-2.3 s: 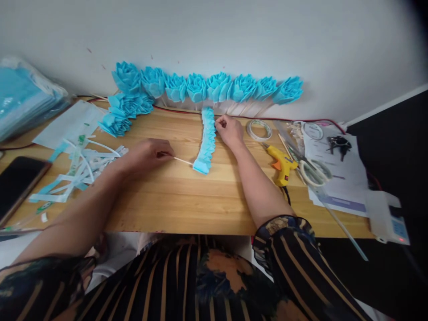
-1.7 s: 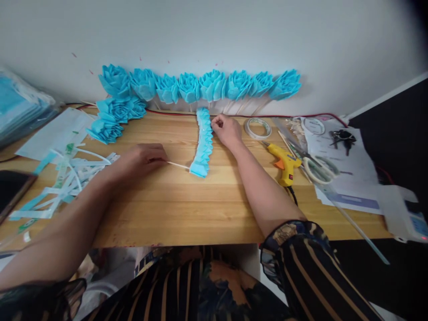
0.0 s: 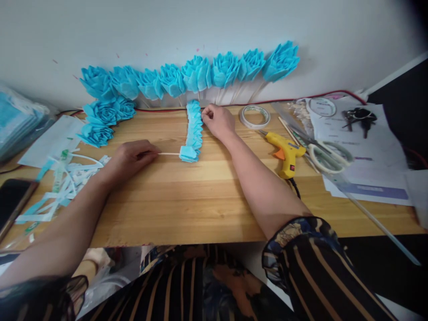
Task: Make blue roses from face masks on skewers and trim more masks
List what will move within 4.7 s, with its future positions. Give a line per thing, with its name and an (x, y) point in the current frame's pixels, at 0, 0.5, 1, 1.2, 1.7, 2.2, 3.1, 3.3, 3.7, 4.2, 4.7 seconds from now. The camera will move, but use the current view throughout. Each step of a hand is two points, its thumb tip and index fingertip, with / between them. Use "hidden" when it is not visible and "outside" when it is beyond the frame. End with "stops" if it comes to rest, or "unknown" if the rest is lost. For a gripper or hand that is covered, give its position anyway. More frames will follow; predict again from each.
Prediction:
right hand: (204, 115)/(202, 118) (204, 115)/(201, 117) (203, 117)/(201, 119) (203, 117)/(201, 119) (202, 113)/(201, 119) (203, 113)/(201, 118) (198, 113)/(202, 125) (197, 117)/(201, 126) (199, 119)/(199, 125) (198, 114)/(200, 126) (198, 121)/(198, 125)

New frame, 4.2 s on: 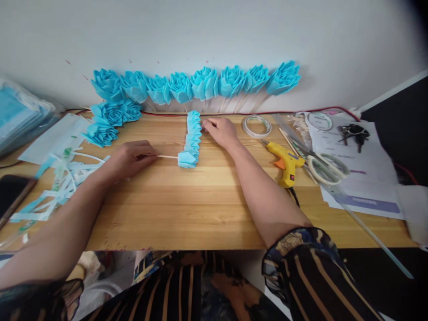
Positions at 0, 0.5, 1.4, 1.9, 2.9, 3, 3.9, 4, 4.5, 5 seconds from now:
right hand: (203, 121)/(203, 131) (202, 127)/(201, 130) (201, 127)/(202, 132) (201, 127)/(201, 132) (201, 127)/(201, 132) (201, 127)/(200, 132) (201, 128)/(201, 133) (200, 126)/(201, 134) (201, 123)/(196, 125) (200, 129)/(193, 124)

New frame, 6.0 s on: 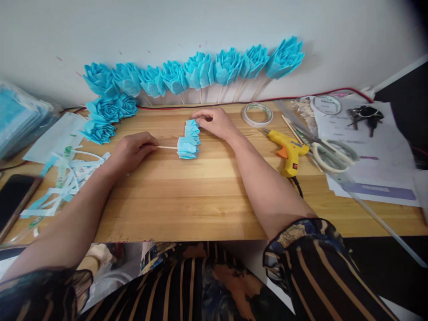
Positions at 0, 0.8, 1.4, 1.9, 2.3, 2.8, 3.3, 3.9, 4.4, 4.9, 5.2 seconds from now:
blue mask rose on a skewer: (187, 148) (187, 151) (188, 148) (189, 149) (192, 158) stops
white tape roll: (341, 152) (341, 152) (341, 152) (341, 152) (341, 152) (341, 152) (341, 152) (328, 146) (337, 145) (320, 137) (275, 120)
left hand: (156, 147)/(155, 149) (156, 147)/(154, 152) (156, 147)/(155, 151) (159, 149)/(157, 152) (162, 154)/(161, 159) stops
right hand: (197, 120)/(191, 118) (196, 117)/(191, 119) (195, 122)/(191, 120) (195, 122)/(190, 121) (204, 104)/(198, 109) (285, 115)/(275, 115) (292, 119)/(283, 116) (308, 139)/(297, 136) (326, 141)/(313, 139) (306, 135)/(297, 138) (273, 121)/(264, 115)

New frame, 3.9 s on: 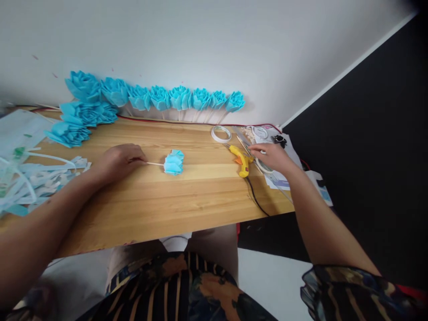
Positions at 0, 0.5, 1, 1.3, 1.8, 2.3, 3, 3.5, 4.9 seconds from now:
white tape roll: (263, 156) (267, 155) (259, 150) (234, 138) (223, 124) (210, 150) (233, 156) (217, 159) (212, 152)
white-handled scissors: (255, 155) (255, 155) (255, 155) (255, 155) (255, 155) (255, 155) (255, 155) (255, 155) (288, 142)
left hand: (145, 159)/(143, 164) (146, 161)/(143, 165) (146, 162)/(144, 165) (147, 161)/(145, 165) (148, 160)/(147, 164) (170, 155)/(177, 146) (220, 165)/(215, 171) (208, 159)/(209, 172) (202, 153)/(206, 168)
right hand: (253, 152)/(247, 150) (262, 153)/(256, 152) (252, 149)/(247, 151) (233, 139)/(226, 134) (228, 132)/(224, 133) (220, 157)/(213, 160) (257, 160)/(258, 167) (244, 164)/(246, 167) (284, 143)/(277, 135)

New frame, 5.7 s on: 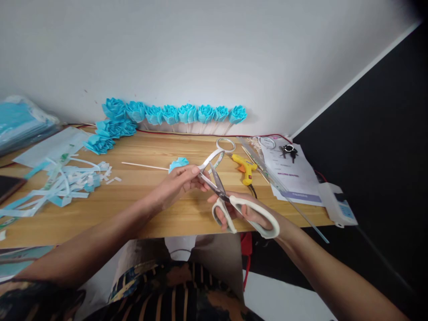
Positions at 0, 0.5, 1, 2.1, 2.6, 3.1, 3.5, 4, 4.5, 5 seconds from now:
blue mask rose on a skewer: (178, 165) (178, 165) (178, 165) (178, 165) (178, 165) (178, 165) (178, 165) (178, 165) (161, 158) (162, 158)
white tape roll: (211, 163) (218, 165) (214, 154) (214, 145) stops
white-handled scissors: (226, 198) (223, 189) (216, 211) (237, 180) (218, 172) stops
small white piece of tape: hidden hidden (194, 199) (228, 164) (197, 173) (187, 169) (195, 153) (183, 156) stops
left hand: (201, 167)/(208, 180) (208, 179)/(209, 188) (209, 160)/(207, 167) (231, 166)/(225, 173) (198, 176)/(189, 185) (186, 170)/(182, 179) (163, 157)/(167, 159) (181, 155)/(178, 158) stops
right hand: (243, 208)/(210, 202) (235, 195)/(211, 201) (222, 228)/(202, 212) (228, 185)/(224, 178) (223, 174)/(223, 167) (191, 168)/(190, 172) (197, 151)/(198, 154) (184, 155)/(185, 159) (185, 155)/(187, 161) (186, 156)/(189, 163)

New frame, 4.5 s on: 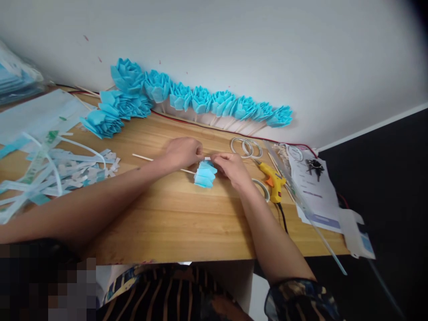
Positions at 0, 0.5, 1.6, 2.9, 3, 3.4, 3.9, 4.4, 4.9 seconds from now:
left hand: (205, 157)/(196, 158) (203, 156)/(196, 158) (203, 156)/(199, 157) (201, 156)/(197, 157) (201, 156)/(196, 157) (209, 150)/(200, 156) (208, 155)/(206, 156) stops
right hand: (212, 157)/(211, 164) (212, 158)/(214, 167) (214, 160)/(211, 170) (221, 161)/(211, 158) (216, 159)/(210, 155) (212, 158)/(211, 158) (214, 155)/(210, 144) (211, 159)/(206, 147) (214, 157)/(207, 147)

